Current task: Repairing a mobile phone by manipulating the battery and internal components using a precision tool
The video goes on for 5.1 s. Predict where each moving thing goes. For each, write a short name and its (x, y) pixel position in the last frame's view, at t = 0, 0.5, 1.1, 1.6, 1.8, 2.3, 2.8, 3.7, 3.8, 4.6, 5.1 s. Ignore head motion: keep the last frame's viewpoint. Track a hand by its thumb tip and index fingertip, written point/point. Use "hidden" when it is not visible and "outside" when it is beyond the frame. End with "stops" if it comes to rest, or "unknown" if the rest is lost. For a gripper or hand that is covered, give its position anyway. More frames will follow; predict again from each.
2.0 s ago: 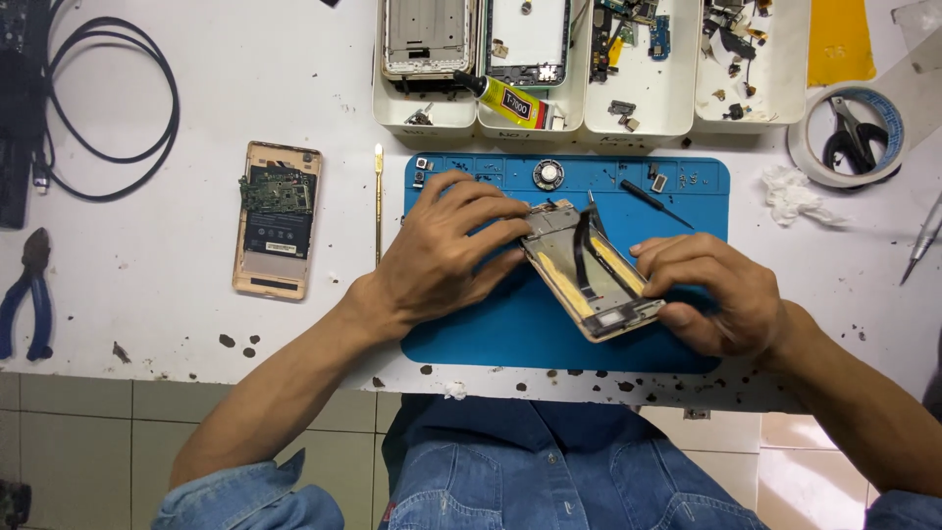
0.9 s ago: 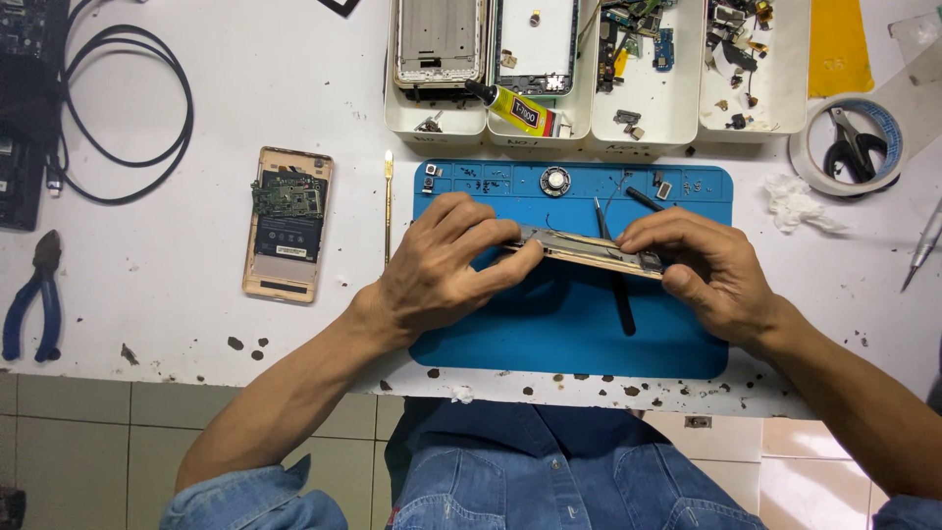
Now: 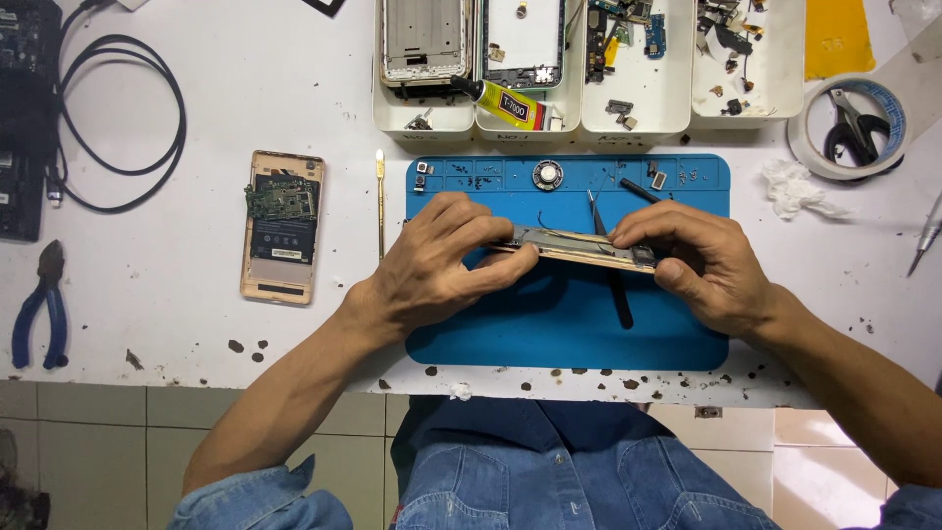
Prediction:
opened phone chassis with yellow adhesive strips: (577, 247) (573, 252) (558, 250) (552, 260) (545, 266) (542, 267) (546, 262) (553, 277) (553, 275) (567, 284) (550, 287)
left hand: (517, 243)/(533, 250) (517, 252)/(515, 244) (508, 247)/(500, 218) (499, 246)/(515, 223) (495, 244)/(511, 234) (494, 236)/(504, 244) (488, 240)/(498, 248) (492, 282)/(588, 232) (496, 280)/(586, 235) (514, 290)/(587, 242) (520, 322)/(552, 249)
right hand: (661, 269)/(620, 242) (648, 295)/(627, 252) (604, 324)/(607, 285) (593, 324)/(593, 308) (588, 331)/(582, 319) (582, 331)/(573, 324) (592, 319)/(583, 313) (648, 304)/(609, 286) (638, 312)/(607, 287) (639, 282)/(668, 266) (651, 317)/(615, 243)

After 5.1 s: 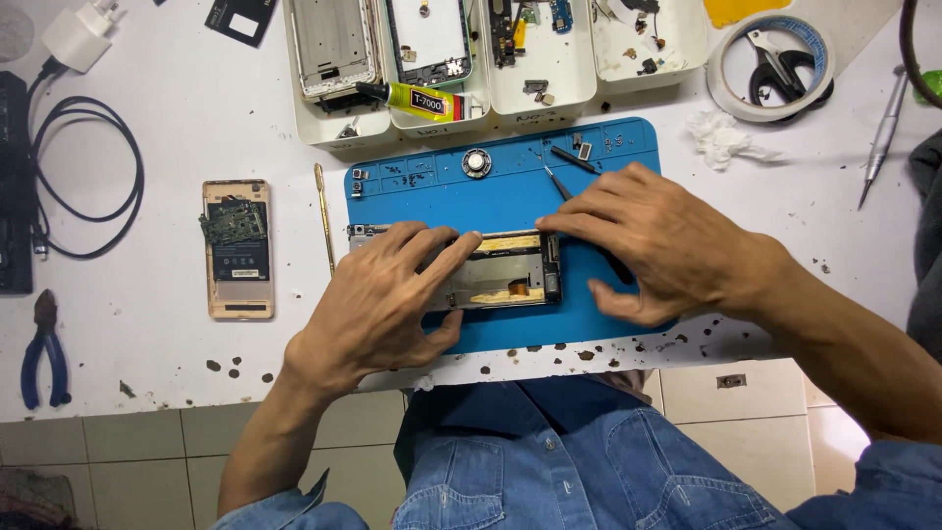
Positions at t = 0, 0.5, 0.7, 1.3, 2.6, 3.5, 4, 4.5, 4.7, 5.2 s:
black precision tweezers: (592, 228) (592, 228) (592, 228) (592, 228) (598, 195) (605, 196) (629, 174) (616, 186) (627, 185) (620, 178)
left hand: (460, 309)/(474, 234) (462, 308)/(464, 231) (461, 313)/(463, 232) (490, 318)/(438, 256) (494, 331)/(482, 247) (498, 331)/(501, 273) (500, 324)/(509, 269) (500, 321)/(504, 270) (498, 319)/(503, 270) (494, 357)/(512, 272)
right hand: (588, 287)/(540, 219) (544, 306)/(525, 218) (547, 303)/(519, 223) (527, 236)/(468, 204) (595, 193)/(579, 193) (581, 206)/(586, 185) (609, 173)/(599, 158) (561, 211)/(567, 188) (566, 204)/(572, 186) (563, 192)/(557, 178)

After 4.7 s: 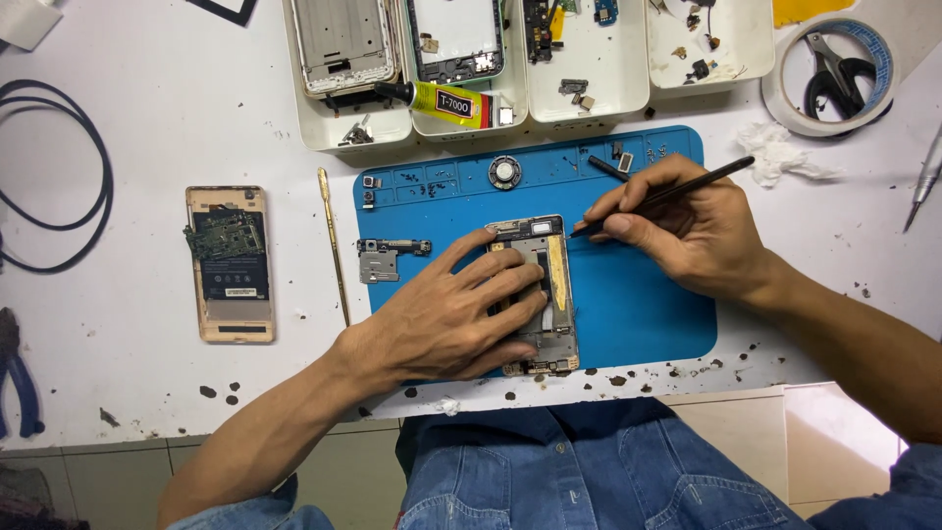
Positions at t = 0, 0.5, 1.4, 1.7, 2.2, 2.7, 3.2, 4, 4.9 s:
black precision tweezers: (662, 196) (659, 187) (664, 228) (661, 229) (662, 227) (662, 223) stops
left hand: (539, 354)/(542, 298) (531, 391)/(553, 301) stops
right hand: (613, 227)/(623, 208) (614, 216)/(608, 200) (591, 244)/(590, 232) (588, 244)/(590, 231) (589, 243)/(591, 231) (592, 242)/(592, 228) stops

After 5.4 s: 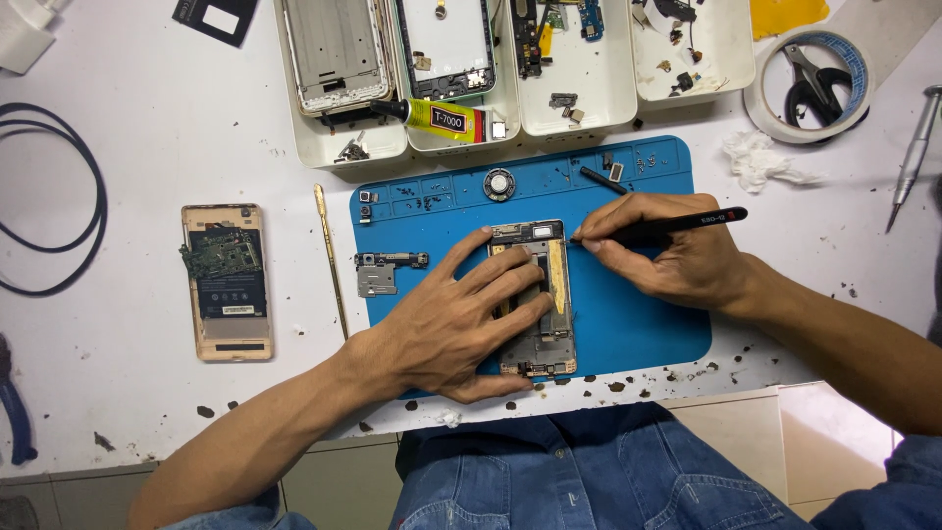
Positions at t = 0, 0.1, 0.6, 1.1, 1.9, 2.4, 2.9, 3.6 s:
black precision tweezers: (656, 227) (657, 224) (656, 227) (656, 224) (655, 232) (659, 226) (661, 219) (670, 204)

